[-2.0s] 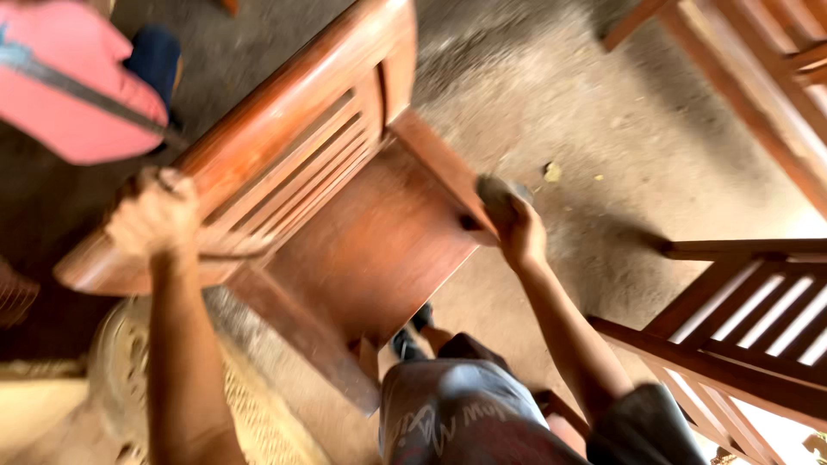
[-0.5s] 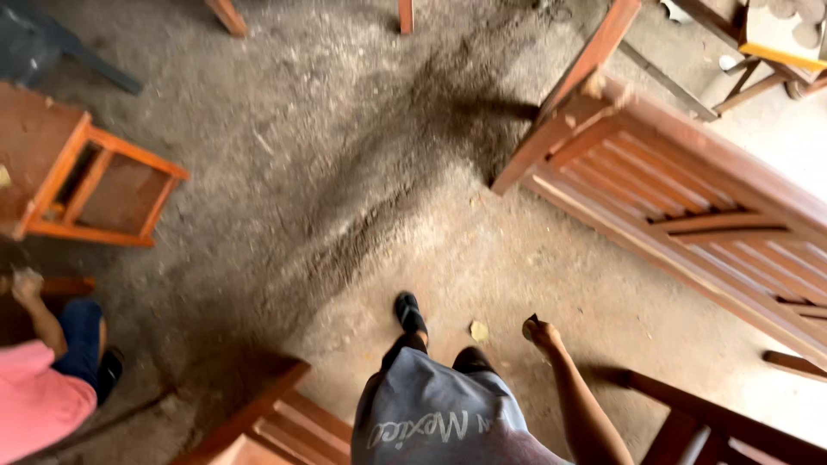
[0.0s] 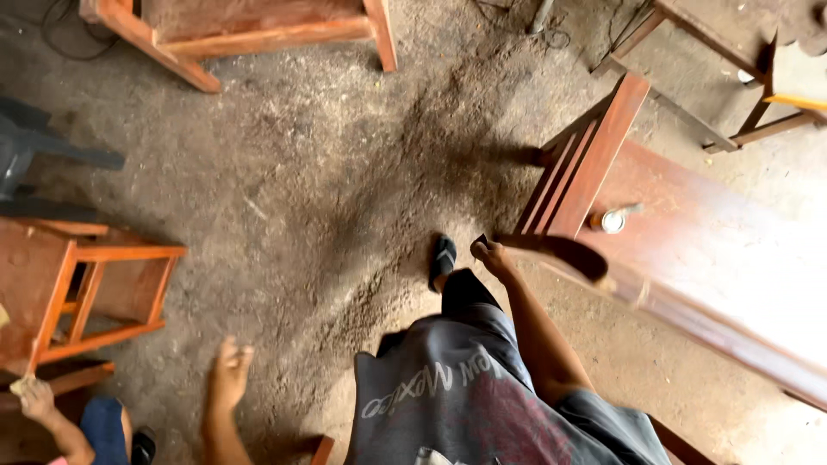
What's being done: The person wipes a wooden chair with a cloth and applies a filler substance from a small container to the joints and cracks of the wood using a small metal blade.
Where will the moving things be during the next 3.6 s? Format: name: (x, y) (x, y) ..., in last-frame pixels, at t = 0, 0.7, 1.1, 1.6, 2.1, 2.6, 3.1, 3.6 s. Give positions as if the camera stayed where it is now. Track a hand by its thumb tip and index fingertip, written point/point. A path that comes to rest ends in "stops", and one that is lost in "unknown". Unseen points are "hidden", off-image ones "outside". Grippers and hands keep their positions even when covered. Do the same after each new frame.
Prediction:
small grey-beige cloth: (481, 243) (534, 70) outside outside outside outside outside outside
left hand: (248, 344)/(227, 333) (299, 75)/(291, 95) outside outside outside outside outside outside
right hand: (473, 239)/(475, 246) (516, 45)/(518, 64) outside outside outside outside outside outside

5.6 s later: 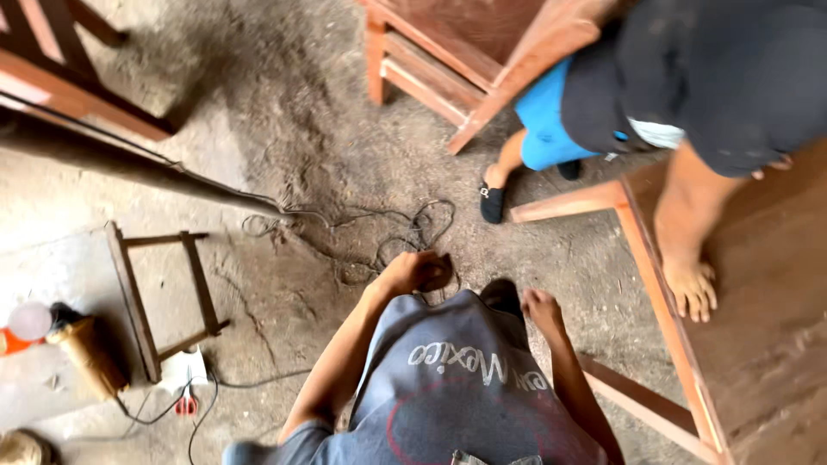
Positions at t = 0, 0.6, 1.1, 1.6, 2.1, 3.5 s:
small grey-beige cloth: (438, 271) (340, 145) (267, 51) outside outside outside
left hand: (439, 271)/(444, 265) (379, 117)/(385, 111) (267, 39)/(268, 39) outside outside outside
right hand: (521, 288)/(520, 288) (489, 4)/outside (554, 169)/(544, 148) (439, 1)/(438, 20) outside outside

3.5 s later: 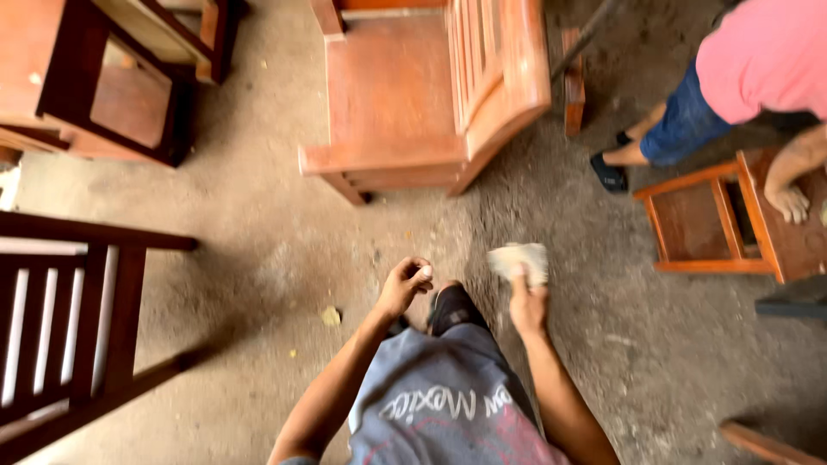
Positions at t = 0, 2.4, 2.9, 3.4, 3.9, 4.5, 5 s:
wooden slatted armchair: (426, 97) outside outside outside outside outside outside
small grey-beige cloth: (519, 262) outside outside outside outside outside outside
left hand: (428, 266)/(428, 268) outside outside outside outside stops
right hand: (519, 264)/(515, 251) outside outside outside outside outside outside

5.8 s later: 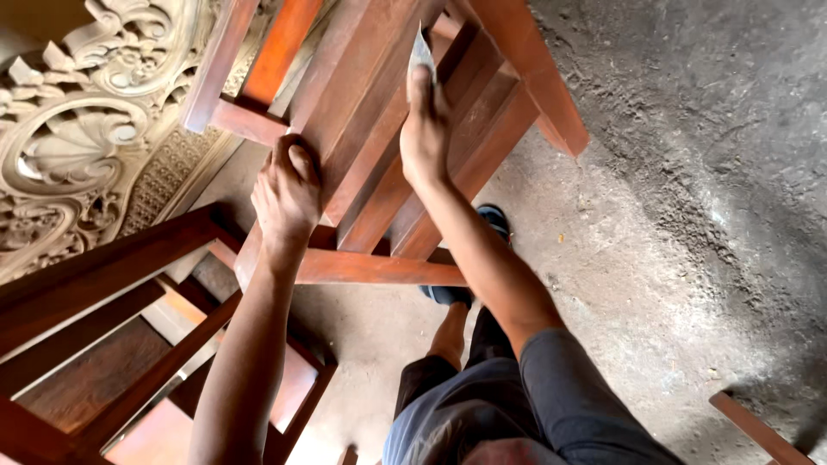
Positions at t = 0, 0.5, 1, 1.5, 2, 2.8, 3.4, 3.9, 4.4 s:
wooden slatted armchair: (381, 123) (371, 119) (384, 114) (380, 108) (403, 122) (338, 180) (340, 174) (338, 188) (342, 206)
small grey-beige cloth: (421, 58) (452, 0) (341, 133) (313, 187) (362, 276) (255, 285) (314, 240) (357, 267) (387, 277)
left hand: (291, 135)/(301, 137) (297, 145)/(302, 142) (288, 147)/(280, 130) (238, 206)/(258, 215) (243, 209)/(261, 208) (248, 204)/(272, 198) (320, 173)/(278, 128) (308, 163)/(274, 116) (293, 166)/(286, 138)
right hand: (428, 59)/(438, 35) outside (351, 156)/(332, 132) (321, 215)/(301, 204) (357, 300)/(338, 286) (264, 264)/(275, 234) (281, 262)/(306, 234) (323, 278)/(330, 258) (370, 283)/(385, 267)

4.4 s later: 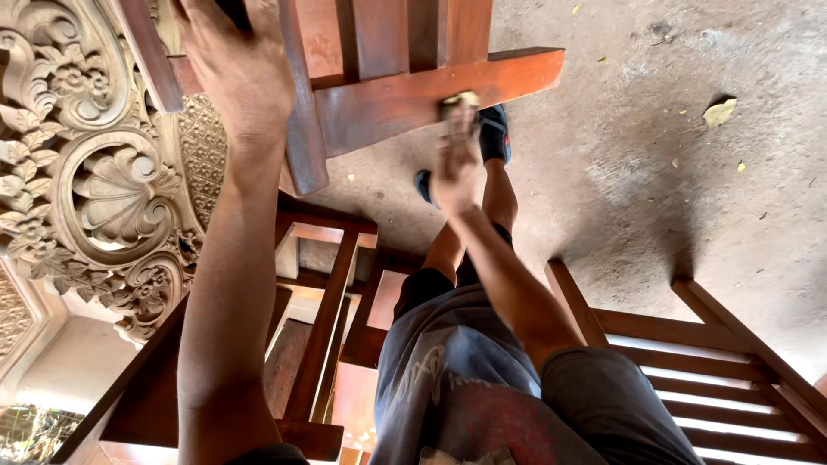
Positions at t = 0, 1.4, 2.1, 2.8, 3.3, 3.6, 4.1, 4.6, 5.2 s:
wooden slatted armchair: (355, 65) outside stops
small grey-beige cloth: (459, 110) (561, 354) (563, 291) (490, 256) (600, 253) (640, 205) (780, 66) outside outside
left hand: outside (332, 165)/(345, 107) (365, 202)/(363, 146) (504, 292)/(485, 254) (570, 277)/(565, 267) (610, 226)/(598, 215) (728, 67)/(742, 50) outside outside
right hand: (444, 132)/(448, 97) (592, 331)/(568, 326) (569, 276)/(558, 286) (515, 247)/(492, 238) (601, 274)/(585, 252) (627, 215)/(625, 211) (775, 78)/(781, 82) outside unknown

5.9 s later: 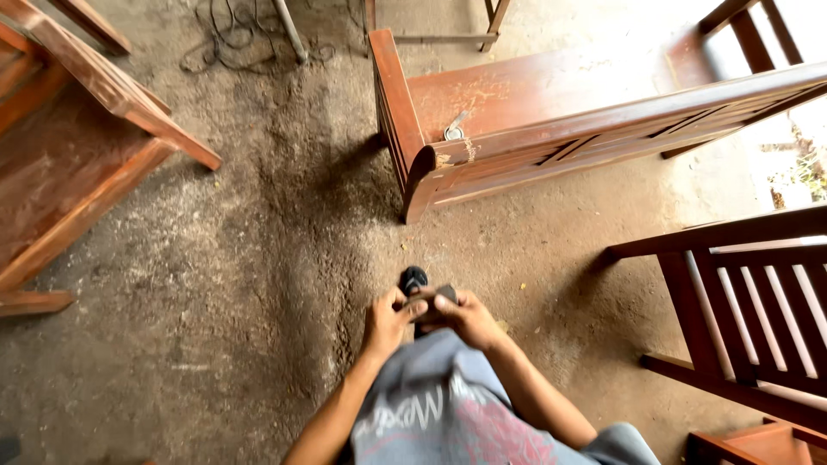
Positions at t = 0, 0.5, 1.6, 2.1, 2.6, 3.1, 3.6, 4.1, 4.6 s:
small grey-beige cloth: (432, 304) (467, 203) (472, 254) hidden hidden hidden hidden hidden hidden
small yellow filler can: (454, 134) (454, 134) (458, 111) (477, 124) (599, 116) (530, 365) outside outside outside
round metal can lid: (454, 133) (454, 133) (458, 115) (492, 108) (579, 88) (524, 346) outside outside outside
small metal blade: (459, 120) (459, 120) (461, 103) (511, 104) (625, 108) (504, 432) outside outside outside
left hand: (425, 307)/(404, 310) (454, 209)/(449, 204) (455, 121)/(458, 102) (465, 140)/(470, 121) (521, 94)/(581, 91) (496, 309)/(520, 360) (595, 451)/outside outside outside
right hand: (438, 297)/(418, 294) (475, 206)/(461, 207) (483, 252)/(480, 256) (420, 245)/(432, 259) (575, 206)/(614, 179) (490, 453)/(500, 449) (569, 464)/outside outside outside

